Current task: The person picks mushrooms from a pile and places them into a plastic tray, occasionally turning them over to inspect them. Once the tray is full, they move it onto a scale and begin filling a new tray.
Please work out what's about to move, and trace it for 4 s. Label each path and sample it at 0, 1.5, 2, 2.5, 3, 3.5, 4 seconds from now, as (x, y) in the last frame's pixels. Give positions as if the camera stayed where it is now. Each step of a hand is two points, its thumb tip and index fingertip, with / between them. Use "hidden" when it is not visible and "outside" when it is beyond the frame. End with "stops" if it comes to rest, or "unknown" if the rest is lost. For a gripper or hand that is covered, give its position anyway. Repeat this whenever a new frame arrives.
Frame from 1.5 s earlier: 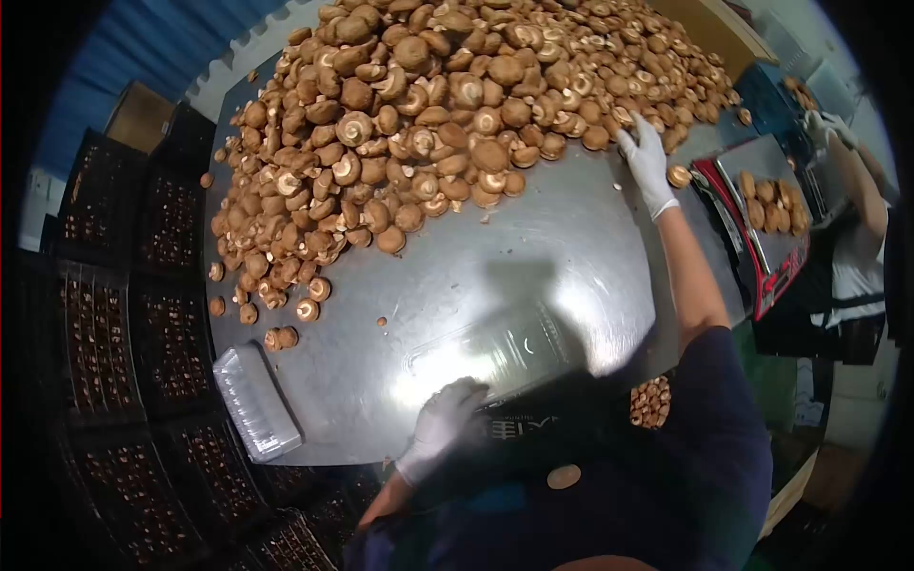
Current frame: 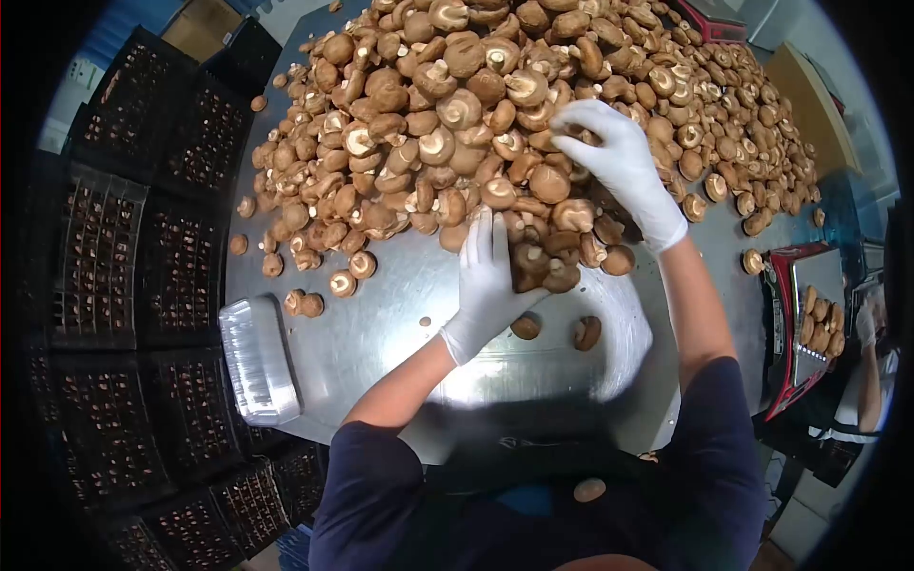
small brown mushroom: hidden hidden hidden hidden (511, 249) (475, 341) (474, 390)
large stemmed mushroom: hidden hidden hidden hidden (612, 175) (645, 268) hidden
left hand: (547, 289)/(501, 216) (608, 359)/(614, 335) (606, 243)/(602, 224) (555, 262)/(556, 231) (473, 226)/(503, 218) (489, 352)/(480, 313) (492, 371)/(485, 337)
right hand: (558, 144)/(556, 125) (656, 473)/(655, 454) (663, 412)/(650, 396) (697, 439)/(693, 427) (615, 196)/(612, 156) (673, 261)/(636, 249) (644, 421)/(649, 403)

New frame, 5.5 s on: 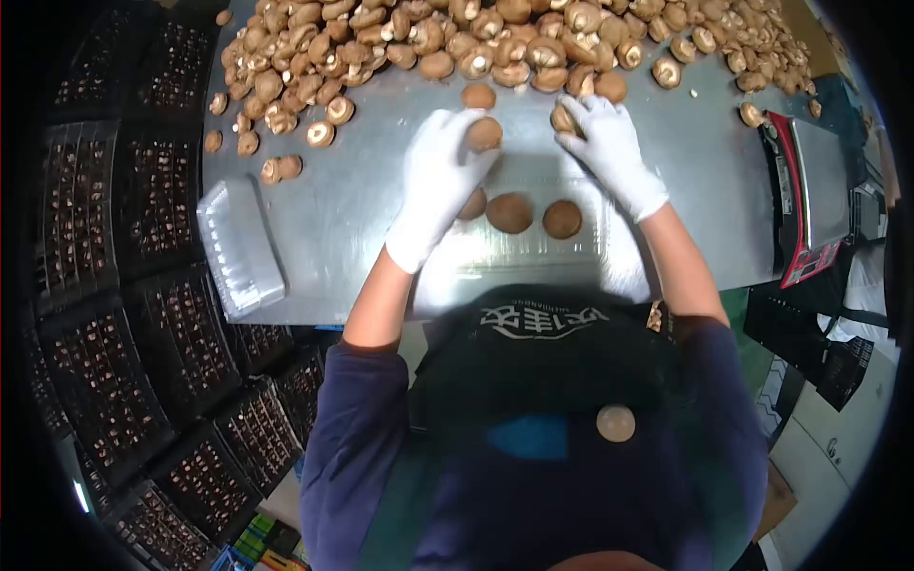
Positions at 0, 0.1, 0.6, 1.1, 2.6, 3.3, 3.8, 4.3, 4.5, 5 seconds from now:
brown mushroom: (484, 136) (456, 182) (463, 202) stops
brown mushroom: (566, 117) (566, 116) (531, 190) stops
brown mushroom: (600, 157) (600, 157) (600, 157) (600, 157) (595, 150) (590, 197) stops
brown mushroom: (478, 97) (478, 97) (478, 97) (474, 85) (448, 225) (453, 230) (453, 230) (453, 230) (453, 230) (452, 248)
brown mushroom: (610, 87) (610, 87) (610, 87) (575, 77) (590, 196) (598, 235) stops
brown mushroom: hidden hidden hidden hidden hidden (544, 81) (537, 250) (510, 248) stops
brown mushroom: hidden hidden hidden hidden (610, 89) (610, 89) (631, 120) (568, 254) stops
left hand: (492, 156)/(484, 124) (471, 193)/(452, 159) (436, 204)/(426, 182) (486, 94)/(467, 77) (454, 223)/(443, 190) (561, 101)/(545, 69) (533, 269)/(543, 235) (545, 137)/(551, 117) (565, 52)/(571, 36) (453, 248)/(450, 226)
right hand: (564, 135)/(565, 101) (563, 133)/(566, 96) (545, 190)/(534, 170) (564, 73)/(566, 36) (594, 162)/(603, 135) (612, 212)/(622, 204) (617, 140)/(639, 107) (597, 184)/(602, 132) (590, 63)/(571, 29) (591, 190)/(592, 158)

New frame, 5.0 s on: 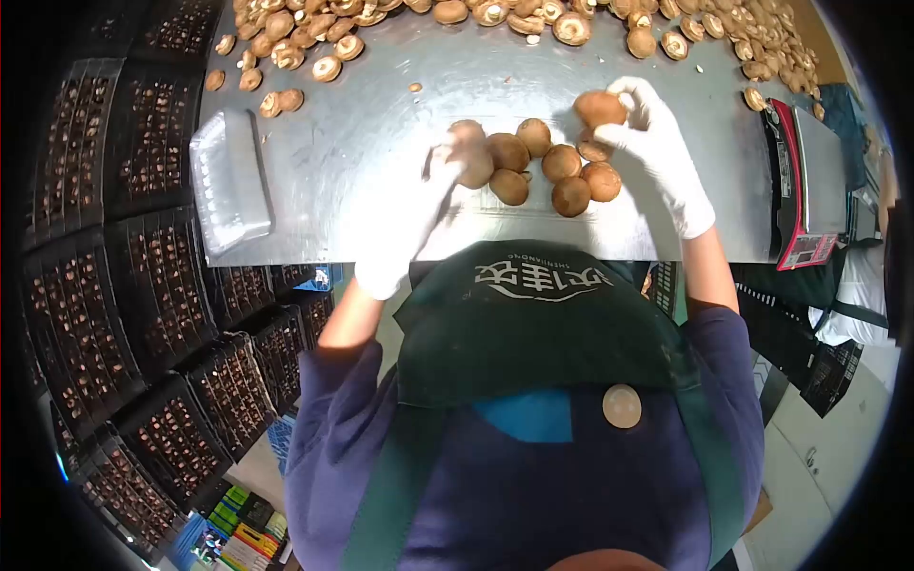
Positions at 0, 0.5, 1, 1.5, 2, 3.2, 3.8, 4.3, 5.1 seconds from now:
brown mushroom: (453, 174) (450, 193) stops
brown mushroom: (471, 164) (444, 156) (444, 156) (444, 156) (444, 156) (444, 156) (448, 142) (452, 131) (452, 131)
large brown mushroom: (600, 110) (542, 171) stops
left hand: (454, 176)/(453, 153) (431, 184)/(434, 172) (460, 209)/(441, 177) (429, 186)/(421, 161) (429, 188)/(428, 162) (428, 149)/(418, 128) (474, 133)/(464, 114) (501, 41)/(503, 23) (473, 39)/(484, 17)
right hand: (600, 124)/(602, 97) (548, 170)/(549, 140) (546, 199)/(545, 158) (625, 139)/(630, 124) (537, 133)/(538, 128) (526, 137)/(523, 120) (494, 140)/(475, 98) (682, 282)/(678, 243) (569, 33)/(573, 23)

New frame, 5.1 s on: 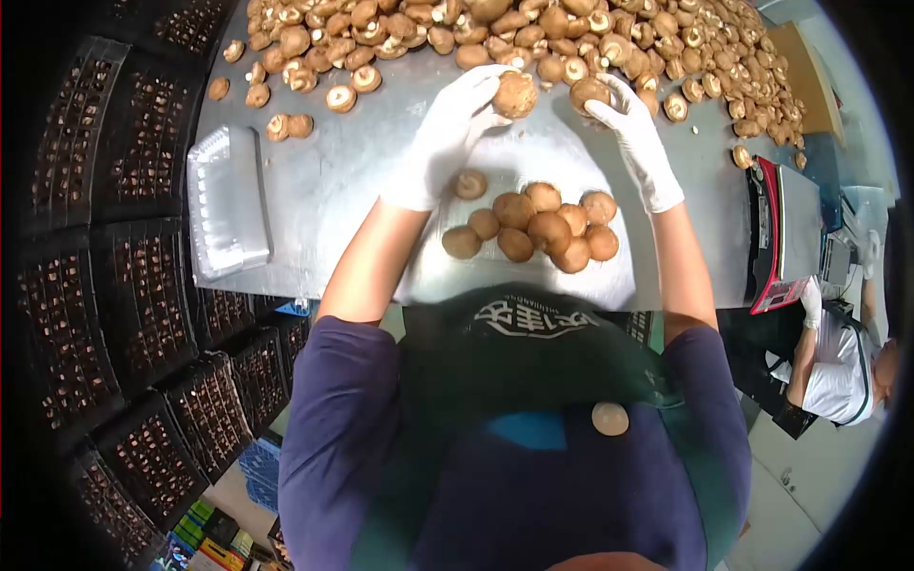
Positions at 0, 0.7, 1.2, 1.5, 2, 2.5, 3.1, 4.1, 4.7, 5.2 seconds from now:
clear plastic tray: (528, 224) (528, 224) (528, 224) (528, 224) (528, 224) (528, 224) (613, 208) (732, 227) stops
clear plastic tray: hidden hidden hidden hidden hidden hidden hidden (221, 200) (196, 179) (526, 202)
small brown mushroom: (484, 223) (484, 223) (484, 223) (484, 223) (484, 223) (484, 223) (575, 205) hidden hidden hidden
oval brown mushroom: (514, 210) (514, 210) (514, 210) (514, 210) (514, 210) (514, 210) (605, 194) hidden hidden hidden
brown mushroom: (571, 220) (571, 220) (571, 220) (571, 220) (571, 220) (571, 220) (652, 213) hidden hidden hidden
brown mushroom: (541, 197) (541, 197) (541, 197) (541, 197) (541, 197) (541, 197) (632, 185) hidden hidden hidden
brown mushroom: (598, 207) (598, 207) (598, 207) (598, 207) (598, 207) (598, 207) (675, 208) hidden hidden hidden
brown mushroom: (461, 241) (461, 241) (461, 241) (461, 241) (461, 241) (461, 241) (553, 215) hidden hidden hidden
brown mushroom: (601, 243) (601, 243) (601, 243) (601, 243) (601, 243) (601, 243) (670, 240) hidden hidden hidden
brown mushroom: (516, 244) (516, 244) (516, 244) (516, 244) (516, 244) (516, 244) (602, 228) hidden hidden hidden
brown mushroom: (570, 254) (570, 254) (570, 254) (570, 254) (570, 254) (570, 254) (644, 246) hidden hidden hidden
brown mushroom: (468, 184) (468, 184) (471, 184) (456, 168) (413, 172) hidden hidden hidden hidden hidden
large brown mushroom: (548, 231) (548, 231) (548, 231) (548, 231) (548, 231) (548, 231) (629, 219) hidden hidden hidden
large tan mushroom: (514, 94) (312, 127) stops
brown mushroom: (590, 96) (500, 178) (507, 166) (504, 166) (478, 187) (478, 187) (579, 161) hidden hidden hidden
dark brown mushroom: hidden hidden hidden hidden (631, 305) (631, 305) (631, 305) (625, 295) (645, 144) (545, 175)
left hand: (509, 102)/(520, 79) (445, 199)/(440, 185) (466, 179)/(467, 170) (451, 166)/(460, 153) (404, 188)/(410, 157) (419, 208)/(423, 199) (534, 172)/(536, 173) (234, 223)/(225, 224) (222, 224)/(213, 215) (505, 243)/(508, 226)
right hand: (589, 99)/(590, 85) (504, 179)/(501, 164) (513, 157)/(514, 149) (509, 158)/(508, 150) (499, 190)/(484, 151) (661, 332)/(662, 308) (667, 258)/(666, 225) (624, 304)/(632, 275) (677, 139)/(635, 121) (535, 202)/(544, 152)

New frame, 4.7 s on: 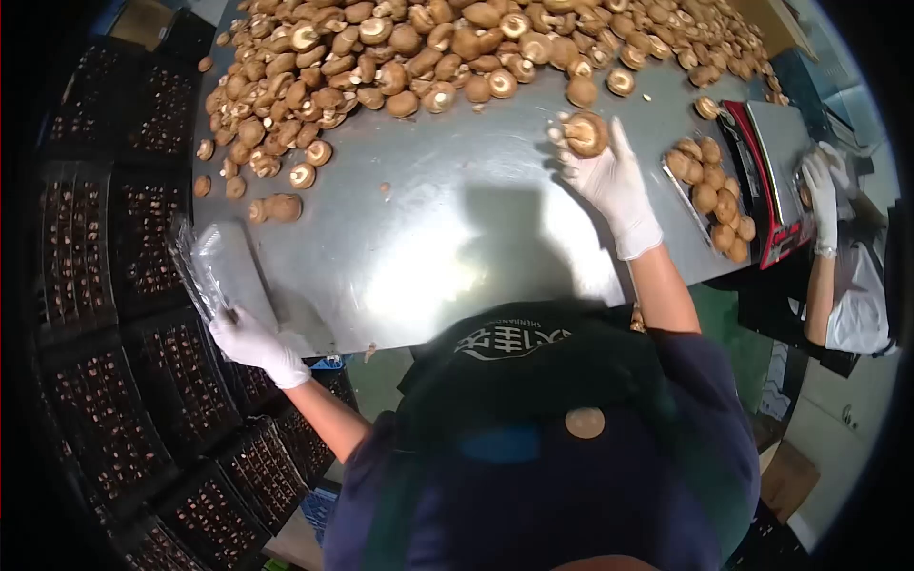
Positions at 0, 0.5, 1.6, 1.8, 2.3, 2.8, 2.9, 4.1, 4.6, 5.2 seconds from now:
clear plastic tray: (200, 274) (495, 224) (491, 214) stops
large tan mushroom: (284, 207) (284, 207) (281, 219) (280, 225) (551, 279) (576, 271) (583, 271) hidden hidden hidden
dark brown mushroom: (584, 134) (493, 198) (450, 213) stops
brown mushroom: hidden hidden (302, 175) (312, 169) (472, 100) (591, 111) (595, 113) (578, 175) (526, 186) (518, 177)
tan mushroom: hidden hidden hidden hidden (431, 77) (559, 71) (564, 74) (545, 158) (491, 188) (491, 188)
small brown mushroom: hidden hidden hidden hidden hidden hidden hidden (541, 242) (419, 217) (418, 210)
left hand: (230, 308)/(221, 302) (473, 272)/(472, 255) (300, 219)/(273, 205) (298, 225)/(273, 207) (560, 305)/(579, 264) (549, 214)/(579, 256) (567, 217)/(591, 261) (549, 245)/(539, 220) (432, 230)/(414, 201) (366, 193)/(326, 174)
right hand: (613, 118)/(562, 116) (491, 225)/(482, 177) (316, 187)/(287, 175) (325, 171)/(299, 164) (443, 62)/(425, 85) (586, 64)/(546, 79) (589, 66)/(549, 76) (558, 154)/(541, 151) (509, 175)/(506, 160) (521, 199)/(520, 158)

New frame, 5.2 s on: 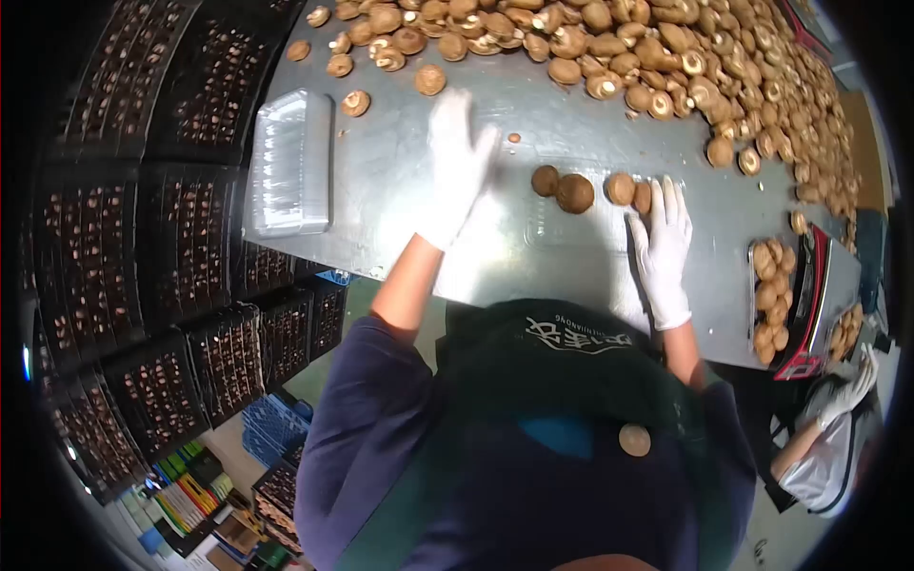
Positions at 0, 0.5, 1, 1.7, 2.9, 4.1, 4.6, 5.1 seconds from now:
brown mushroom: (430, 80) (359, 104) (452, 112) (590, 225) (553, 224) (544, 223) stops
brown mushroom: hidden (597, 85) (683, 159) (639, 234) (591, 234) hidden (647, 216) hidden
left hand: (495, 136)/(466, 96) (351, 96)/(360, 96) (457, 111)/(450, 92) (612, 228)/(615, 206) (569, 243)/(559, 200) (641, 207)/(640, 178) (641, 227)/(644, 207) (678, 142)/(687, 117)
right hand: (635, 217)/(655, 182) (596, 96)/(601, 66) (678, 167)/(693, 155) (623, 253)/(632, 212) (636, 220)/(652, 186) (691, 343)/(704, 320) (669, 220)/(673, 185) (728, 338)/(734, 314)

